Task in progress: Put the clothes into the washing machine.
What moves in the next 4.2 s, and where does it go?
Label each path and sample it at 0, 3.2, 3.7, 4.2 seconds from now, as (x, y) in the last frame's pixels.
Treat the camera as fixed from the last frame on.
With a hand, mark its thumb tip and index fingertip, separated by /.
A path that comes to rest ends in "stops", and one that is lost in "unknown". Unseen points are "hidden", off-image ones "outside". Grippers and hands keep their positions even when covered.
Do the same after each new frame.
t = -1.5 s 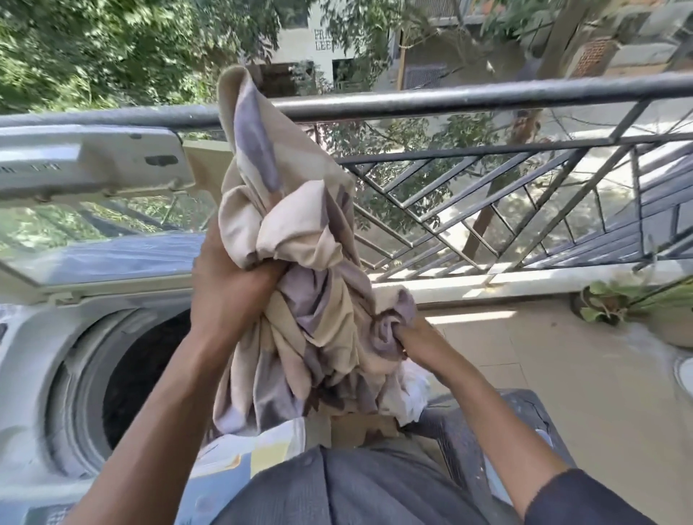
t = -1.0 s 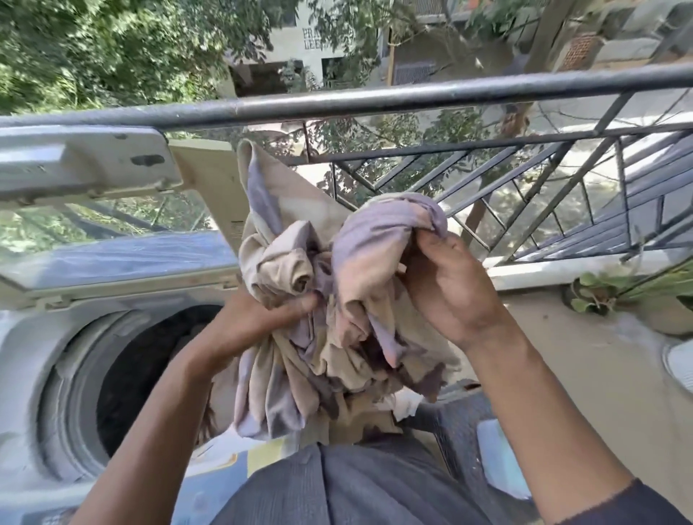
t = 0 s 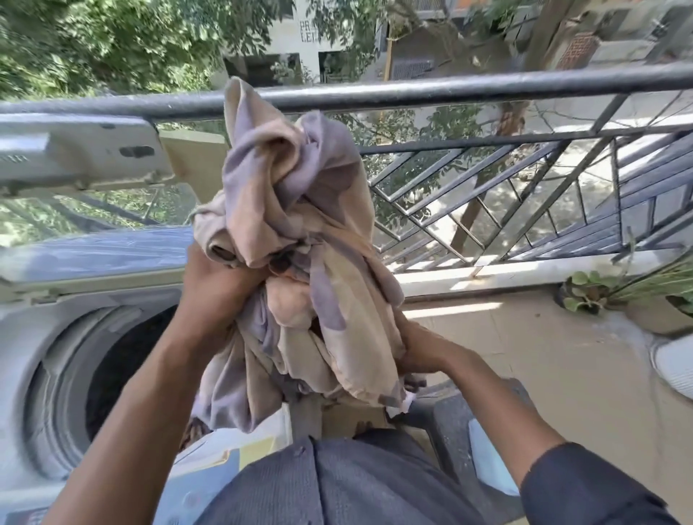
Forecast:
beige and purple patterned sheet: (298, 265) hidden (354, 274) (314, 250)

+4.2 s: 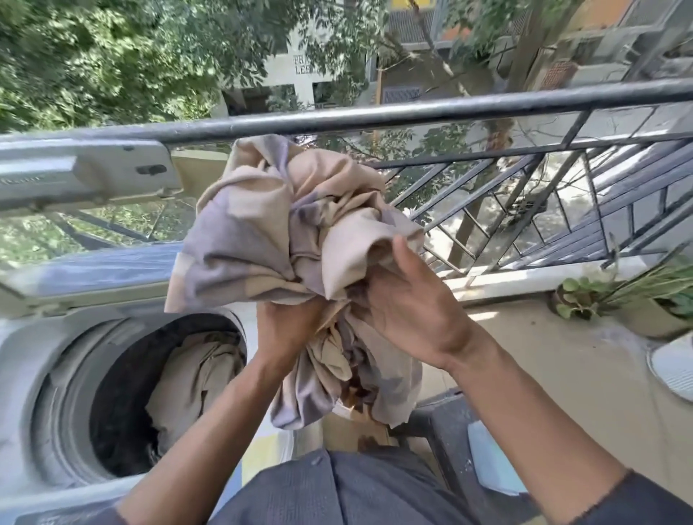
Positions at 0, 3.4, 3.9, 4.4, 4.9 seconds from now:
beige and purple patterned sheet: (309, 249) (11, 344) (142, 376) (158, 386) (172, 389)
left hand: (348, 288)/(325, 276) outside (118, 416)/(109, 366) (134, 415)/(152, 388) (160, 424)/(185, 385)
right hand: (382, 244)/(328, 255) (91, 364)/(89, 305) (184, 393)/(171, 343) (171, 404)/(168, 371) (191, 430)/(180, 443)

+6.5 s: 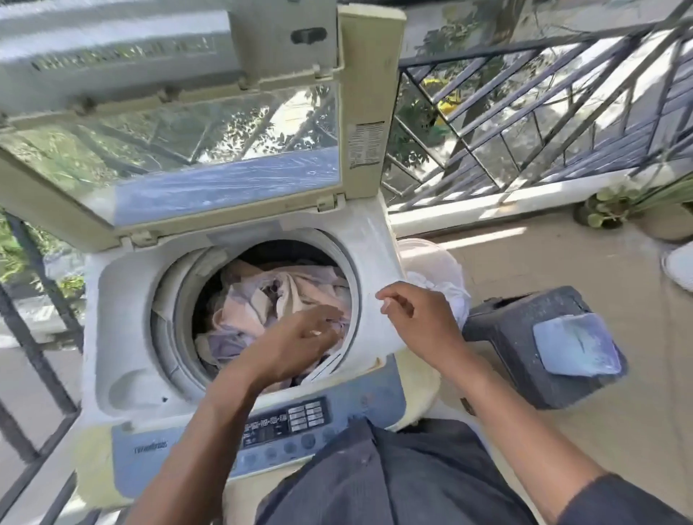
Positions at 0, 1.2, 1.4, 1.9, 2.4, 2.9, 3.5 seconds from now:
white shirt: (444, 298) (455, 286) (446, 292) (441, 299) (465, 266) (524, 187) (548, 179)
left hand: (341, 326)/(348, 311) (444, 294)/(440, 297) (438, 291)/(435, 294) (433, 284)/(433, 287) (450, 276)/(444, 275) (459, 242)/(450, 241) (459, 172)/(463, 170)
right hand: (391, 301)/(380, 299) (467, 300)/(467, 295) (467, 294)/(467, 289) (455, 292)/(457, 294) (475, 260)/(473, 271) (528, 167)/(523, 172) (632, 112)/(624, 120)

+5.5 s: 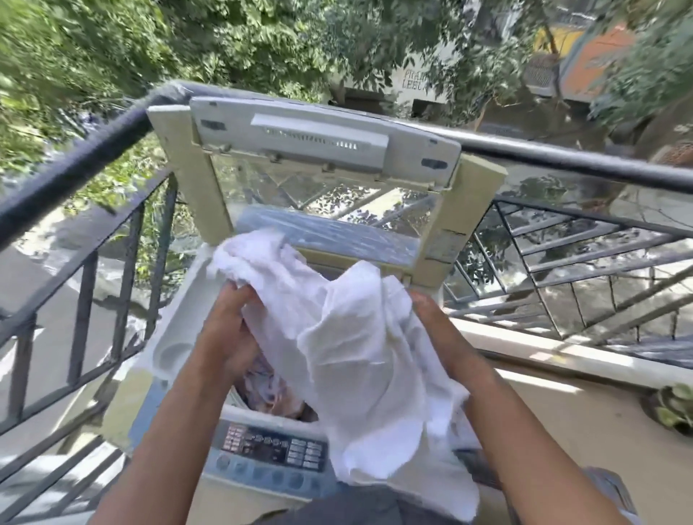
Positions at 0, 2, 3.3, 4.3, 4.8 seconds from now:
white shirt: (357, 368) (316, 300) (309, 358) stops
left hand: (272, 268)/(277, 255) (223, 307)/(232, 282) (296, 365)/(304, 358) (503, 380)/(511, 385) (456, 411)/(453, 413)
right hand: (383, 294)/(368, 307) (442, 244)/(423, 254) (356, 369)/(347, 368) (513, 430)/(507, 420) (473, 418)/(466, 418)

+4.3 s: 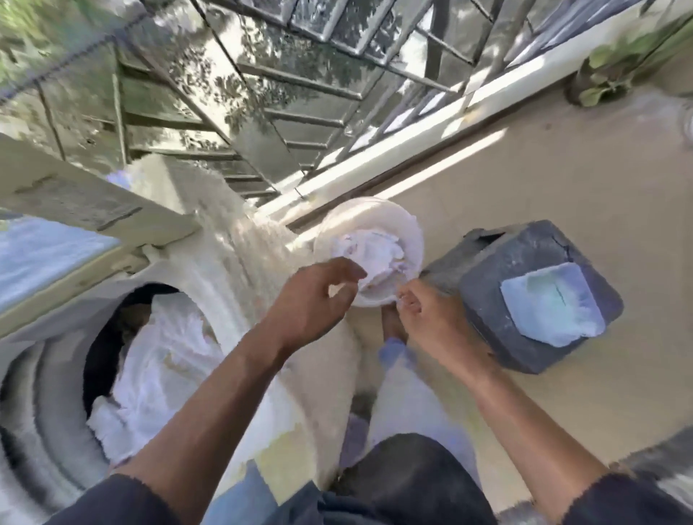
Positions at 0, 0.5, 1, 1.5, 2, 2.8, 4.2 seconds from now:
white T-shirt: (370, 254) (370, 254) (369, 250) (366, 242) (367, 232) (272, 214) outside
left hand: (349, 284)/(363, 278) (372, 285)/(374, 283) (369, 292)/(369, 287) (372, 279)/(366, 275) (359, 251)/(364, 252) (140, 122)/(208, 184) unknown
right hand: (404, 304)/(395, 296) (398, 269)/(394, 271) (383, 277)/(384, 268) (380, 271)/(373, 264) (391, 253)/(384, 242) (392, 229)/(397, 245) unknown

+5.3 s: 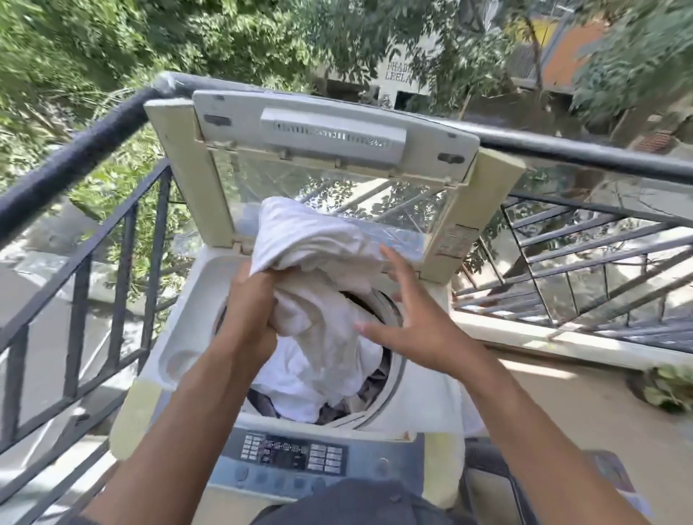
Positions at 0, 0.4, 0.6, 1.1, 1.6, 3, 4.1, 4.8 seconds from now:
white shirt: (290, 384) (292, 391) (298, 358) (301, 320) (273, 359) (305, 330) (305, 330) hidden
white T-shirt: (319, 276) (358, 339) (373, 328) (329, 339) (352, 379) (352, 361) (352, 361) hidden
left hand: (287, 265)/(294, 247) (315, 341)/(318, 354) (326, 399)/(333, 392) (288, 330)/(274, 313) (306, 363)/(298, 345) (343, 351)/(350, 344) (510, 390)/(505, 385) (448, 404)/(442, 402)
right hand: (357, 321)/(383, 241) (368, 331)/(364, 329) (375, 316)/(378, 314) (334, 383)/(333, 362) (326, 428)/(346, 421) (366, 362)/(364, 361) (526, 394)/(517, 392) (453, 403)/(450, 401)

